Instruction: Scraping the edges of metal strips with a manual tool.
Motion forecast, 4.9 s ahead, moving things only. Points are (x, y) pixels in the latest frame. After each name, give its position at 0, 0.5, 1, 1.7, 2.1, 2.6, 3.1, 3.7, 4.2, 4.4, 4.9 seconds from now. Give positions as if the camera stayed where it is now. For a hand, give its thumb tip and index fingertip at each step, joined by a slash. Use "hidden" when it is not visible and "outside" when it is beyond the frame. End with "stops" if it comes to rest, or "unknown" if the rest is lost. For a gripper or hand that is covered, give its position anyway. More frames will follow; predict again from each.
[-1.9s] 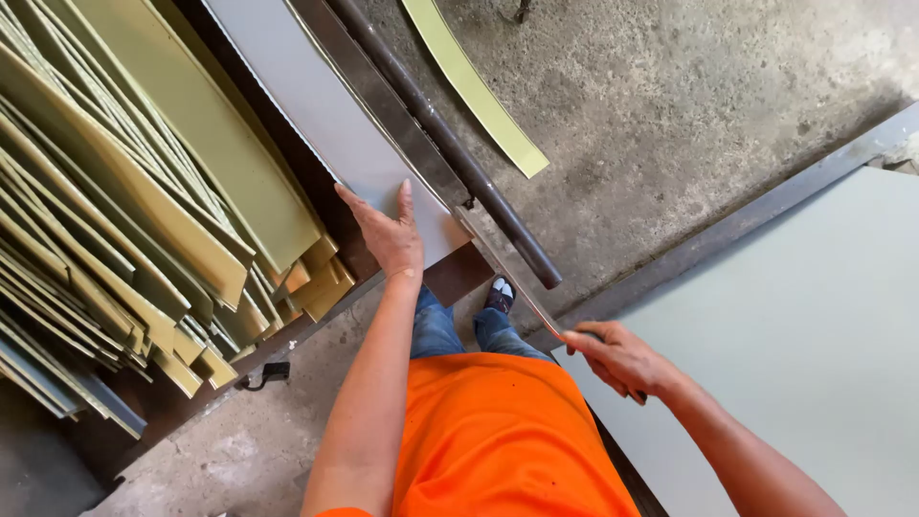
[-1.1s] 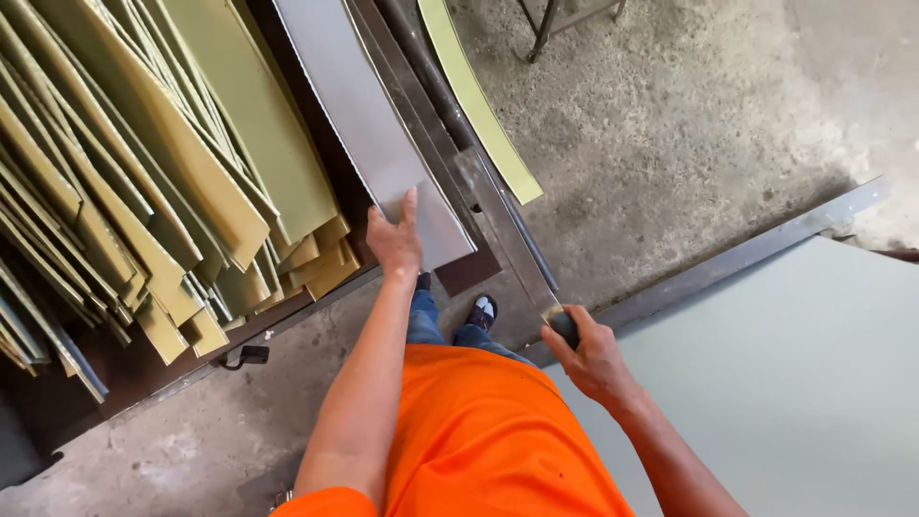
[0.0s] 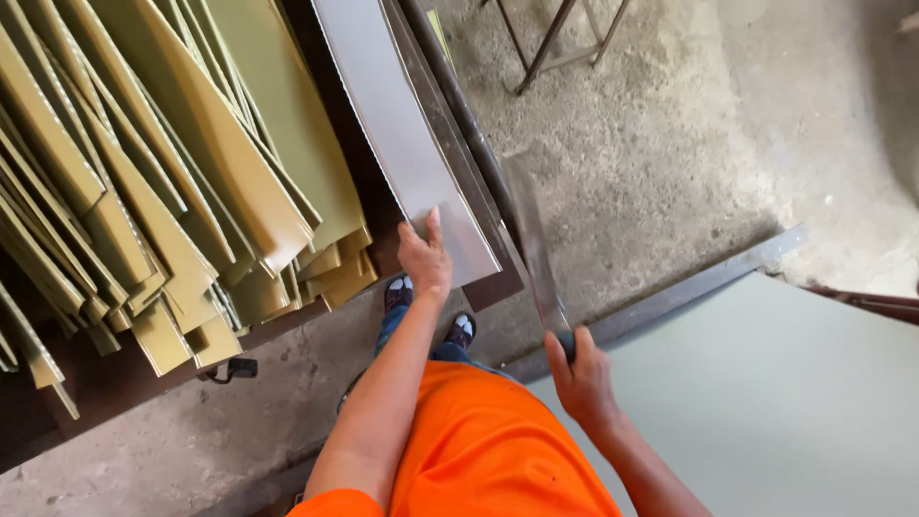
curved gray metal strip: (388, 112) (395, 111) (397, 107) (379, 91) (411, 129) (421, 142) (420, 137) (420, 141) (418, 144) (417, 141) (414, 149)
flat steel tool with dark handle: (540, 270) (524, 231) (530, 193) (564, 239) (548, 263) (557, 258) (570, 251) (546, 271) (584, 242) (535, 295) (540, 254)
left hand: (434, 211)/(420, 225) (439, 207)/(430, 217) (447, 209)/(437, 220) (447, 196)/(405, 195) (455, 194)/(381, 176) (459, 174)/(388, 176) (458, 178)/(390, 179) (455, 180)/(390, 181) (459, 181)/(391, 185) (457, 183)/(391, 187) (445, 184)/(388, 188)
right hand: (550, 339)/(570, 352) (542, 308)/(559, 313) (526, 271)/(545, 280) (579, 308)/(588, 331) (585, 318)/(593, 337) (584, 293)/(595, 318) (594, 278)/(608, 306) (573, 303)/(575, 323) (598, 282)/(601, 312) (569, 327)/(587, 349) (560, 302)/(575, 315)

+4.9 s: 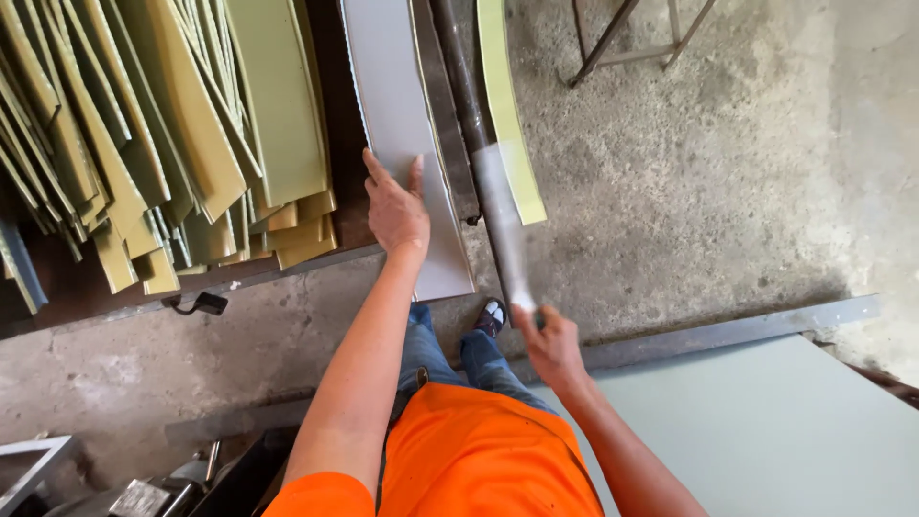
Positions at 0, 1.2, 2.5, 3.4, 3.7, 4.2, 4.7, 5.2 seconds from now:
curved gray metal strip: (393, 115) (395, 82) (373, 49) (370, 48) (385, 47) (403, 23) (403, 41) (404, 76)
flat steel tool with dark handle: (513, 256) (490, 254) (468, 156) (459, 182) (468, 171) (456, 76) (477, 61) (479, 123)
left hand: (419, 159)/(362, 151) (408, 161)/(400, 179) (418, 199)/(378, 67) (419, 195)/(383, 70) (420, 165)/(393, 56) (413, 119)/outside (412, 128)/outside (441, 204)/(406, 83)
right hand: (518, 310)/(534, 327) (493, 322)/(513, 336) (461, 238)/(483, 252) (461, 248)/(485, 265) (468, 232)/(489, 255) (458, 146)/(477, 166) (467, 145)/(492, 172) (465, 208)/(486, 229)

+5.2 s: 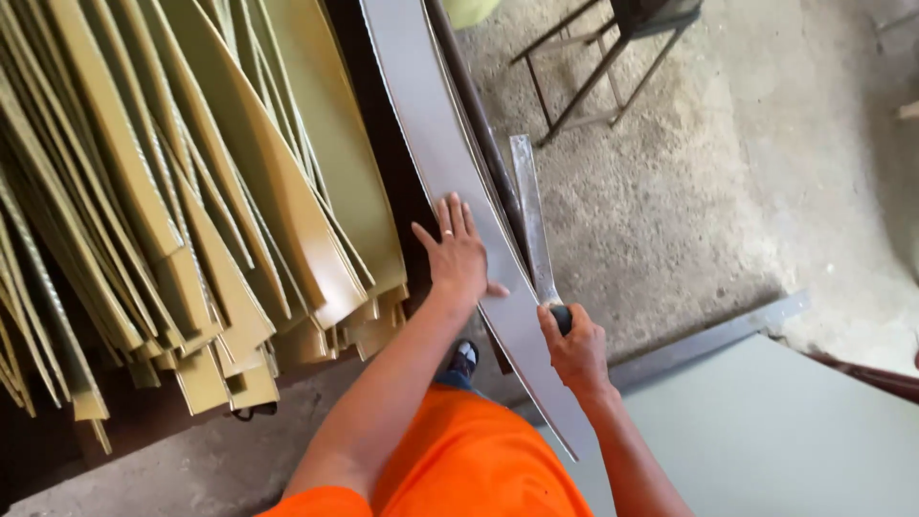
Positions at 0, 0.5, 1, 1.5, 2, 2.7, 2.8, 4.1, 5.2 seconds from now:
curved gray metal strip: (457, 198) (463, 210) (466, 221) (475, 244) (477, 256) (476, 259) (478, 265) (486, 286) (490, 267)
flat steel tool with dark handle: (537, 237) (595, 200) (514, 253) (522, 263) (573, 167) (527, 216) (551, 214) (497, 190) (555, 74)
left hand: (500, 303)/(458, 203) (474, 254)/(434, 150) (469, 257)/(430, 155) (482, 275)/(445, 178) (446, 223)/(423, 114) (450, 225)/(425, 112) (449, 226)/(425, 114) (460, 222)/(431, 113) (451, 197)/(426, 92)
right hand: (539, 310)/(552, 323) (557, 290)/(567, 302) (530, 311)/(550, 320) (531, 325)/(551, 338) (547, 264)/(556, 285) (533, 283)/(549, 300) (539, 299)/(557, 314) (506, 252)/(525, 261) (536, 167)/(542, 190)

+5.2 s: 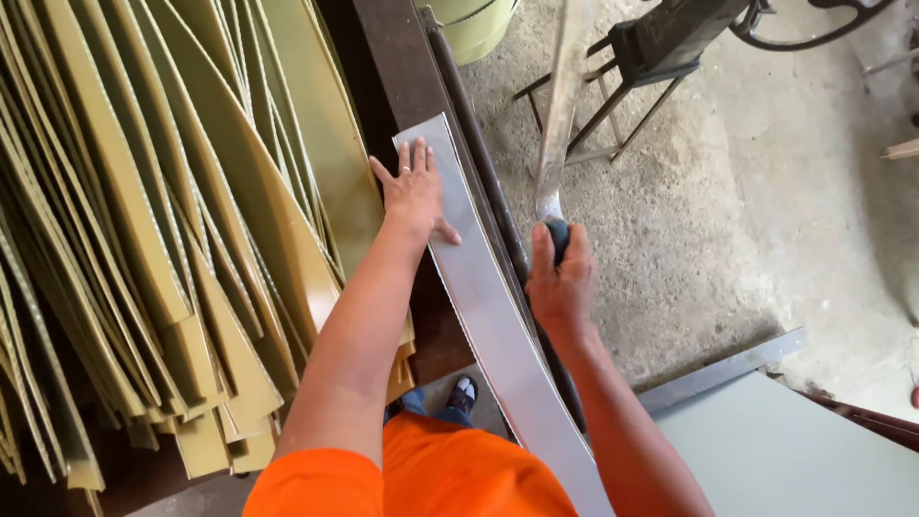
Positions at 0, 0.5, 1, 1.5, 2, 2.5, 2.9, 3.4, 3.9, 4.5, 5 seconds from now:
curved gray metal strip: (491, 319) (485, 304) (486, 307) (493, 318) (496, 352) (458, 290) (389, 201) (397, 216) (403, 232) (398, 225) (398, 217)
flat steel tool with dark handle: (556, 136) (481, 157) (496, 223) (578, 331) (636, 287) (581, 197) (533, 327) (547, 400) (526, 375) (535, 442) (562, 455)
left hand: (451, 248)/(426, 143) (451, 247)/(424, 140) (452, 244)/(425, 137) (456, 250)/(430, 143) (471, 352)/(450, 321) (407, 375)/(402, 395) (411, 266)/(386, 283) (440, 329)/(428, 300) (447, 322)/(436, 290) (451, 311)/(443, 278) (464, 309)/(457, 278)
right hand: (538, 228)/(544, 247) (490, 231)/(512, 240) (508, 284)/(531, 297) (565, 401)/(588, 398) (649, 351)/(663, 352) (605, 272)/(624, 276) (565, 385)/(577, 394) (574, 463)/(593, 469) (554, 423)/(561, 435) (564, 482)/(575, 515) (591, 493)/outside

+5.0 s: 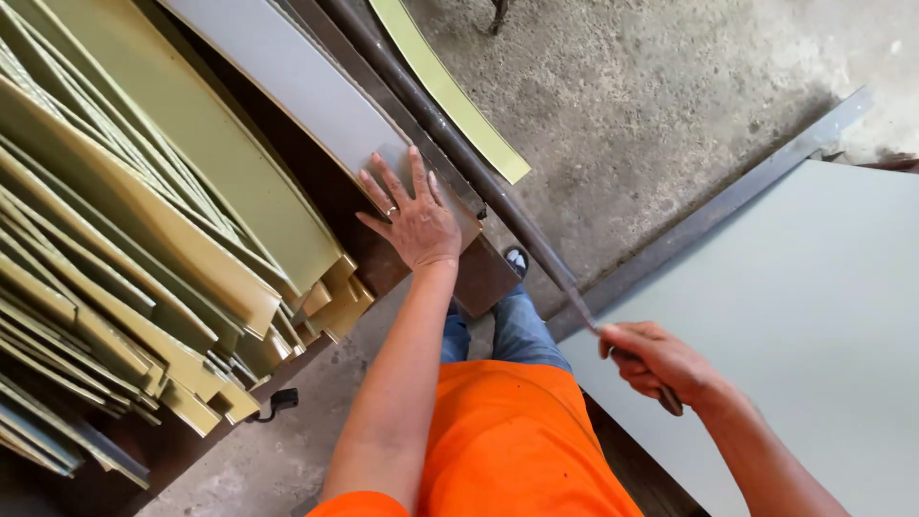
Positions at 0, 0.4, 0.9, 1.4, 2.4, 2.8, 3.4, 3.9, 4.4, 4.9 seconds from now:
curved gray metal strip: (319, 98) (320, 94) (310, 80) (322, 91) (343, 95) (346, 105) (363, 119) (367, 136) (393, 188) (407, 191)
flat steel tool with dark handle: (574, 299) (566, 261) (517, 240) (522, 217) (485, 189) (501, 201) (525, 181) (526, 207) (594, 291) (585, 337)
left hand: (433, 179)/(415, 148) (434, 184)/(416, 150) (429, 188)/(402, 161) (433, 188)/(405, 159) (424, 168)/(398, 138) (427, 171)/(402, 140) (437, 186)/(413, 154) (458, 213)/(426, 184) (527, 304)/(471, 237) (519, 316)/(462, 232)
right hand: (611, 328)/(611, 357) (590, 313)/(593, 338) (550, 289)/(557, 297) (548, 258)/(552, 266) (524, 229)/(542, 243) (535, 230)/(554, 252) (545, 228)/(548, 248) (531, 285)/(560, 280) (602, 367)/(628, 368) (619, 403)/(624, 407)

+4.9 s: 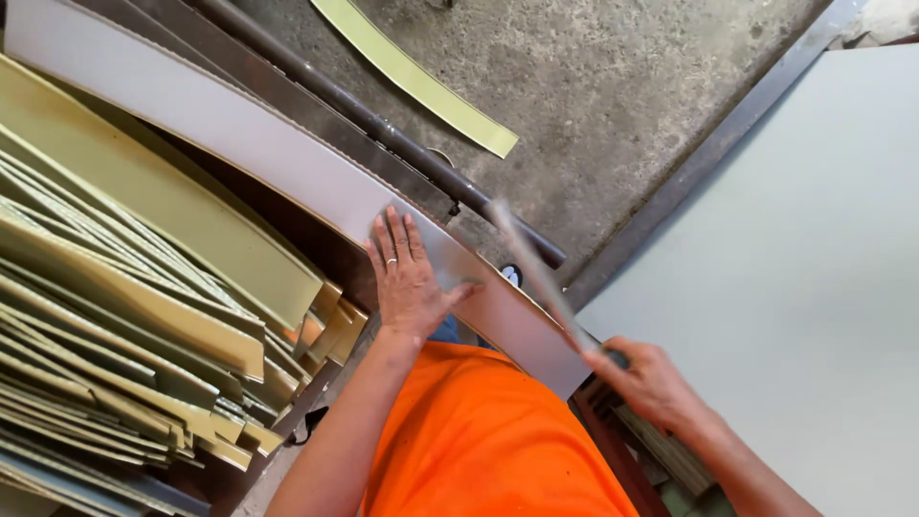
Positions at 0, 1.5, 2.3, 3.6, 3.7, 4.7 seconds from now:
curved gray metal strip: (333, 187) (356, 193) (341, 175) (395, 205) (401, 215) (417, 228)
flat steel tool with dark handle: (551, 294) (547, 246) (510, 207) (501, 257) (509, 248) (556, 172)
left hand: (479, 288)/(401, 215) (460, 268)/(379, 192) (456, 259)/(367, 178) (441, 246)/(352, 164) (441, 244)/(354, 163) (433, 237)/(340, 149)
right hand: (591, 356)/(602, 357) (573, 296)/(584, 302) (527, 238)/(541, 268) (536, 285)/(554, 287) (544, 279)/(562, 277) (574, 220)/(584, 240)

